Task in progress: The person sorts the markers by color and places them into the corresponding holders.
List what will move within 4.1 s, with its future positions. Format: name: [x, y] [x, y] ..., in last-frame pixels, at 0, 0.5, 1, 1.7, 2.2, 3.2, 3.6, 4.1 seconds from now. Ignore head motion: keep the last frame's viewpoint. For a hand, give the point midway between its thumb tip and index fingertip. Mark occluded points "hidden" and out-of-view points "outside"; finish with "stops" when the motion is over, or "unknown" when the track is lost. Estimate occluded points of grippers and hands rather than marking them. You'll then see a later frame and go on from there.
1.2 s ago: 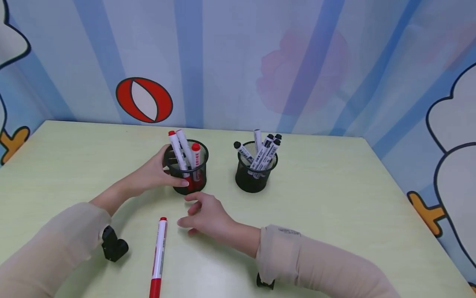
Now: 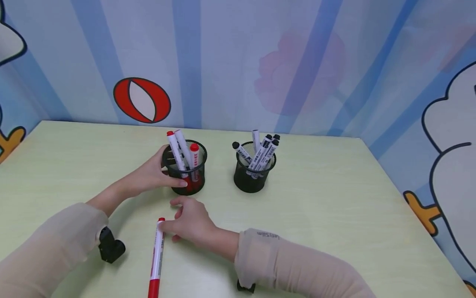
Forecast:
white marker with red cap: [157, 260] [157, 260] [157, 260] [165, 260] [166, 260] [178, 210] [179, 184] [190, 155]
right hand: [169, 210] [162, 217] [162, 220] [164, 224] [162, 221] [180, 175] [186, 150] [201, 126]

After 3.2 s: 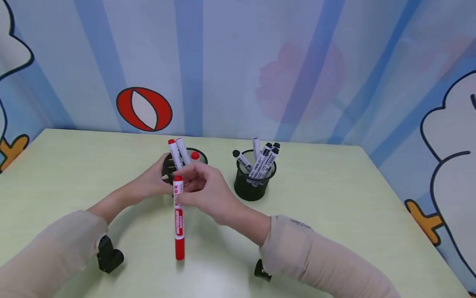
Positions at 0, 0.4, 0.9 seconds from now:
white marker with red cap: [178, 218] [179, 191] [191, 162]
right hand: [181, 182] [187, 157] [202, 133]

